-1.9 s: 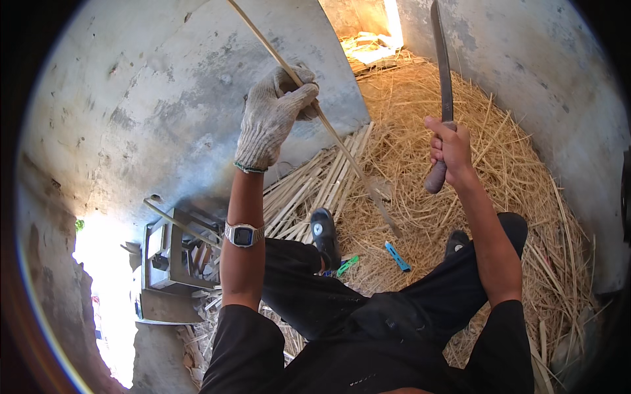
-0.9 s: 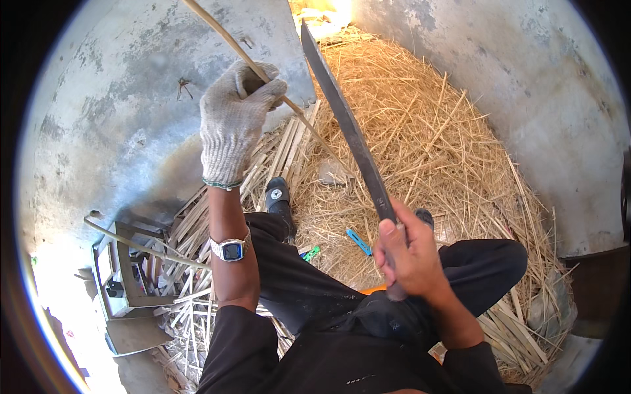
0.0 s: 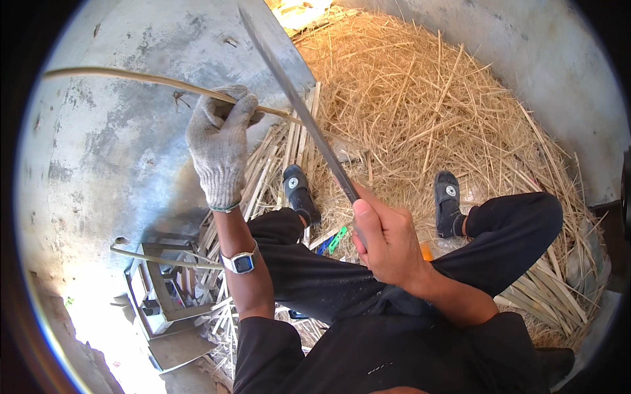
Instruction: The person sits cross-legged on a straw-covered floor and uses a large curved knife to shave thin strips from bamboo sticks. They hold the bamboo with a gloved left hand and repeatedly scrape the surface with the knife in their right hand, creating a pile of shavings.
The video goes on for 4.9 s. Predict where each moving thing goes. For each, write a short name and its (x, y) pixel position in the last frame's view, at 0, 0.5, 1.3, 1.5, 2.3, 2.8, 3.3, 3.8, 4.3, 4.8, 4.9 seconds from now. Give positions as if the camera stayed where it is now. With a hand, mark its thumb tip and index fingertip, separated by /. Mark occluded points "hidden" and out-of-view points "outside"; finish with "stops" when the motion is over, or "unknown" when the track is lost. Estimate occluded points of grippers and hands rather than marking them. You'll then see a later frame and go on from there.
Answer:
large curved knife: (317, 138) (351, 151) (333, 157) (347, 161) (332, 174) (340, 156) (339, 166) (334, 156) (393, 140) (498, 12) outside
long thin bamboo strip: (266, 109) (278, 113) (282, 119) (280, 118) (271, 121) (292, 120) (292, 122) (288, 111) (313, 86) hidden hidden
left hand: (250, 97)/(242, 89) (264, 108)/(258, 98) (273, 120)/(264, 109) (272, 119)/(263, 108) (252, 117)/(241, 106) (276, 112)/(262, 102) (279, 118)/(267, 105) (272, 107)/(261, 97) (327, 101)/(326, 100) outside unknown
right hand: (357, 202)/(343, 184) (380, 199)/(367, 195) (362, 200)/(349, 197) (368, 203)/(358, 206) (360, 236)/(364, 231) (365, 238)/(373, 228) (367, 231)/(377, 228) (362, 221)/(370, 218) (410, 200)/(404, 199) (509, 130)/(498, 139) (524, 101)/(514, 112)

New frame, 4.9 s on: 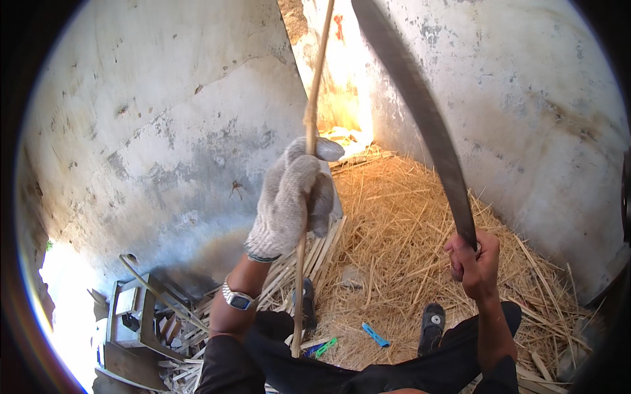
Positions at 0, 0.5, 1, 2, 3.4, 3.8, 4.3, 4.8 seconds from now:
large curved knife: (444, 158) (346, 198) (340, 288) (347, 296) (365, 273) (351, 282) (366, 271) (352, 284)
long thin bamboo strip: (312, 110) (310, 163) (328, 263) (339, 284) (334, 314) (286, 299) (293, 258) (297, 258)
left hand: (306, 147)/(332, 149) (309, 215)/(324, 211) (324, 298)/(326, 302) (332, 318)/(342, 310) (320, 342)/(326, 323) (271, 305)/(276, 301) (262, 232)/(265, 240) (273, 231)/(284, 237)
right hand: (454, 241)/(451, 249) (400, 256)/(414, 248) (381, 305)/(407, 293) (380, 310)/(405, 309) (384, 285)/(411, 299) (361, 291)/(380, 308) (375, 295)/(382, 300) (371, 306)/(367, 298)

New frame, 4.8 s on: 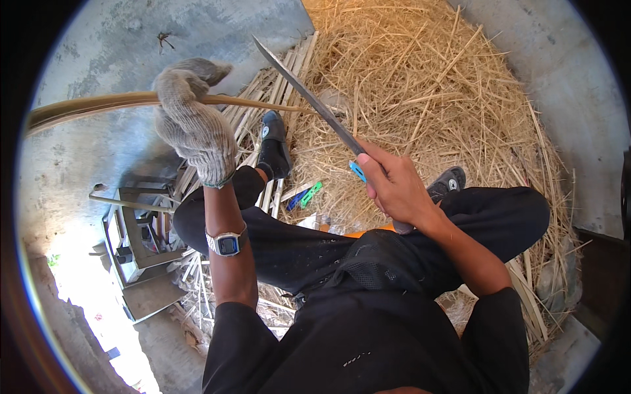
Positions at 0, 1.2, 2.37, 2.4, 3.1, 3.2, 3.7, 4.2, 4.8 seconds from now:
large curved knife: (330, 120) (328, 81) (353, 124) (348, 123) (345, 95) (337, 97) (326, 103) (318, 118) (336, 113)
long thin bamboo strip: (222, 99) (246, 74) (239, 68) (240, 68) (244, 61) (247, 60) (239, 69) (242, 74) (251, 72)
left hand: (159, 73)/(197, 71) (162, 38)/(199, 36) (124, 75)/(190, 43) (123, 79)/(187, 44) (145, 40)/(187, 31) (146, 40)/(192, 30) (131, 60)/(190, 51) (137, 55)/(196, 48) (137, 67)/(198, 64)
right hand: (363, 158)/(355, 141) (337, 149)/(345, 136) (368, 159)/(371, 162) (363, 158)/(366, 161) (361, 141)/(361, 133) (352, 151)/(353, 140) (338, 153)/(340, 156) (333, 147)/(337, 152) (348, 135)/(352, 143)

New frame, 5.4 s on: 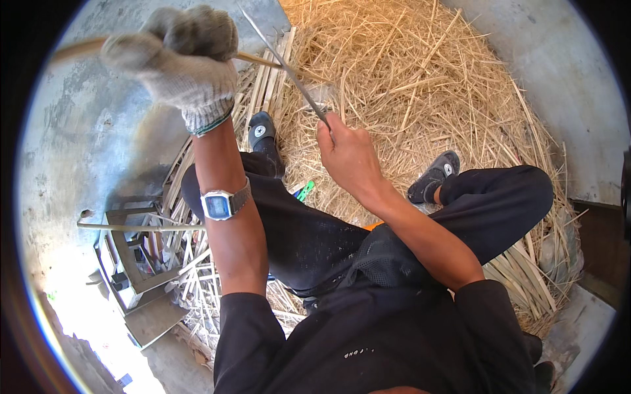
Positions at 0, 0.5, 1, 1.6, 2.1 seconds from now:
large curved knife: (308, 98) (343, 110) (322, 75) (372, 69) (338, 88)
long thin bamboo strip: (242, 56) (238, 54) (253, 42) (256, 36) (257, 34)
left hand: (100, 72)/(170, 64) (100, 64)/(178, 52) (120, 44)/(187, 44) outside/(209, 27) outside
right hand: (321, 124)/(329, 133) (346, 121)/(352, 127) (336, 114)/(338, 122) (385, 103)/(383, 115) (352, 126)/(351, 133)

